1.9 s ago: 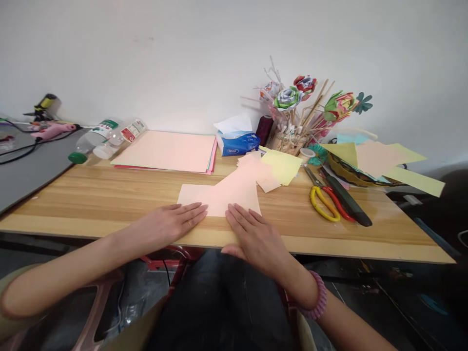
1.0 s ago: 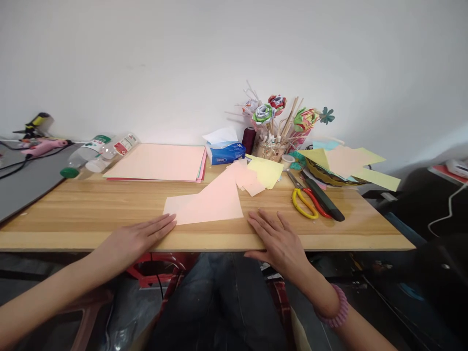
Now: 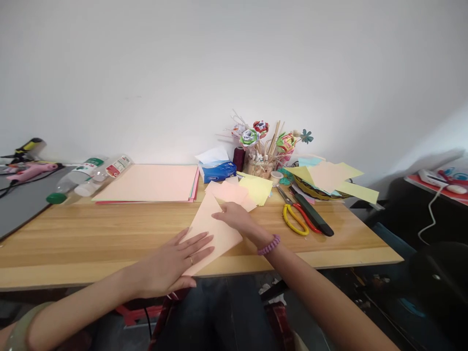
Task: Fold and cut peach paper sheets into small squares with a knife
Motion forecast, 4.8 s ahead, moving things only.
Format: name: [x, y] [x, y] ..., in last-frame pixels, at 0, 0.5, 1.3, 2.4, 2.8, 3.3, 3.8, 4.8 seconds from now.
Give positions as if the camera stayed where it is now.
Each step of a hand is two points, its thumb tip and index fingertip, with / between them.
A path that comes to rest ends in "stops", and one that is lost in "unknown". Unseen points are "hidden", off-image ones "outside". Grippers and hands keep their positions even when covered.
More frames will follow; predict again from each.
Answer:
large folded peach paper sheet: [208, 234] [208, 234] [216, 216] [213, 218] [213, 220] [220, 221] [220, 219] [214, 212]
dark green utility knife: [312, 212] [312, 212] [310, 210] [276, 282] [263, 307] [272, 324] [264, 317] [292, 232]
pile of small peach paper squares: [234, 193] [230, 195] [244, 192] stops
left hand: [197, 282]/[215, 249] [201, 290]/[215, 254] [225, 236]/[227, 220] [224, 267]/[231, 224] [224, 255]/[231, 224] [227, 277]/[237, 240] [230, 262]/[237, 250] [212, 225]/[220, 223]
right hand: [212, 213]/[215, 205] [230, 193]/[234, 187] [296, 196]/[299, 189] [293, 312]/[279, 274] [288, 345]/[266, 302] outside/[277, 315] outside/[267, 313] [304, 246]/[299, 229]

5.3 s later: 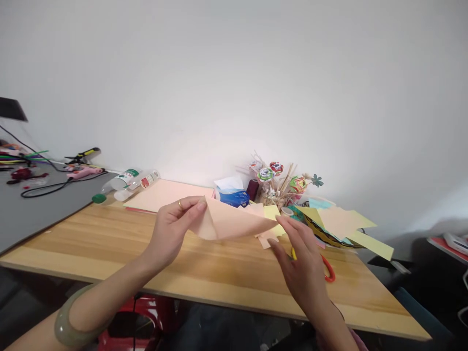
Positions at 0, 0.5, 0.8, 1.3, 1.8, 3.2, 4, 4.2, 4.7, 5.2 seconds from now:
large folded peach paper sheet: [228, 220] [233, 262] [240, 284] [239, 305] [236, 312] [244, 309] [242, 296] [245, 302] [242, 298] [242, 302]
left hand: [204, 204]/[210, 202] [204, 231]/[212, 223] [218, 248]/[220, 249] [221, 264]/[216, 266] [222, 268]/[209, 277] [226, 273]/[226, 258] [226, 265]/[220, 274] [229, 265]/[220, 277] [230, 271]/[218, 279] [227, 282]/[216, 286]
right hand: [270, 237]/[273, 219] [241, 234]/[250, 255] [239, 249]/[239, 256] [237, 263]/[238, 272] [238, 270]/[239, 284] [254, 269]/[255, 288] [238, 279]/[239, 285] [242, 278]/[239, 289] [238, 275]/[236, 283] [237, 280]/[236, 289]

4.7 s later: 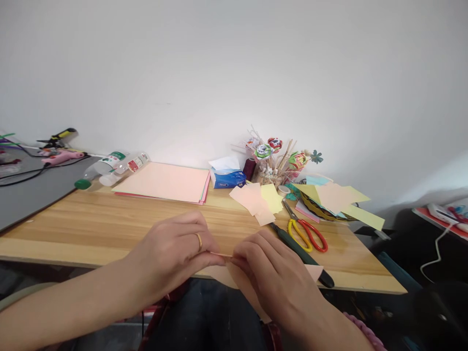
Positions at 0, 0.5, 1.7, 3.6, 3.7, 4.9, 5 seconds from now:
large folded peach paper sheet: [240, 279] [241, 283] [242, 295] hidden [201, 185] [207, 215] [208, 214]
dark green utility knife: [301, 254] [301, 254] [301, 254] [301, 254] [301, 254] [293, 246] [293, 246]
left hand: [227, 254]/[214, 261] [224, 265]/[213, 268] [238, 262]/[239, 273] unknown
right hand: [236, 256]/[234, 264] [235, 262]/[234, 270] [249, 272]/[240, 282] [297, 220]/[293, 221] [298, 230]/[295, 230] [290, 249]/[293, 237] [290, 249]/[293, 237]

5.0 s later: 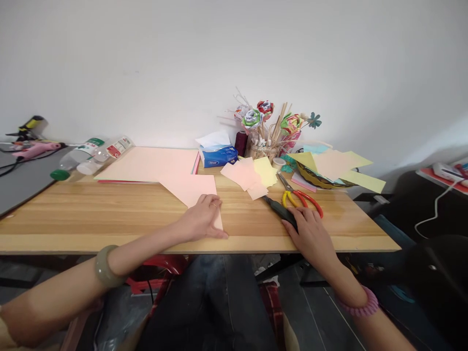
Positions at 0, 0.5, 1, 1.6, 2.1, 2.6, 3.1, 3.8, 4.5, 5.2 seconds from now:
dark green utility knife: [285, 215] [289, 213] [271, 235] [245, 247] [245, 244] [245, 250] [245, 249] [247, 245] stops
left hand: [226, 239]/[222, 204] [217, 234]/[227, 212] [220, 222]/[231, 223] [219, 225]/[229, 223] [218, 225]/[233, 221] [223, 228]/[228, 225] [218, 229]/[223, 207] [219, 229]/[223, 207] unknown
right hand: [284, 219]/[288, 208] [288, 221]/[292, 210] [283, 253]/[274, 227] [265, 263]/[249, 241] [268, 264]/[249, 239] [262, 272]/[247, 243] [267, 274]/[248, 243] [280, 274]/[249, 238] [273, 267]/[249, 238] [281, 271]/[250, 241]

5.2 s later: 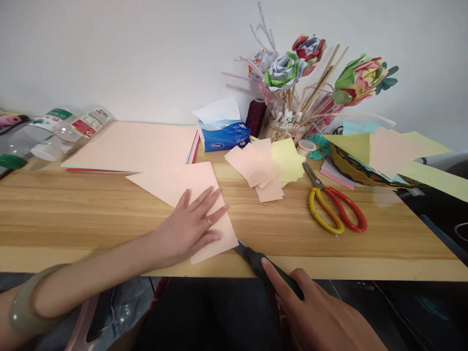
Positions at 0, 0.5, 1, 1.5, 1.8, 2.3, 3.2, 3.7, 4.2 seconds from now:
dark green utility knife: [265, 267] [264, 265] [262, 260] [260, 254] [261, 255] [257, 251] [251, 240] [250, 235] [248, 231]
left hand: [221, 237]/[227, 211] [219, 238]/[232, 225] [220, 239]/[231, 219] [220, 237]/[229, 212] [220, 237]/[229, 217] [220, 237]/[230, 214] [220, 235]/[231, 211] [218, 207]/[220, 189] [219, 208]/[218, 182]
right hand: [306, 307]/[263, 263] [293, 291]/[260, 255] unknown

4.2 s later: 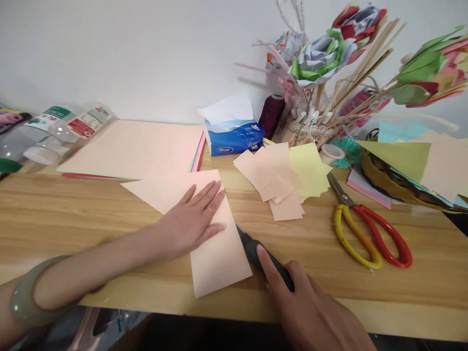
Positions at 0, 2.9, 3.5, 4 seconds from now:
large folded peach paper sheet: [200, 214] [204, 242] [205, 241] [204, 237]
dark green utility knife: [259, 256] hidden [248, 239] [244, 223]
left hand: [225, 226]/[225, 193] [224, 228]/[231, 202] [224, 227]/[230, 192] [224, 226]/[228, 190]

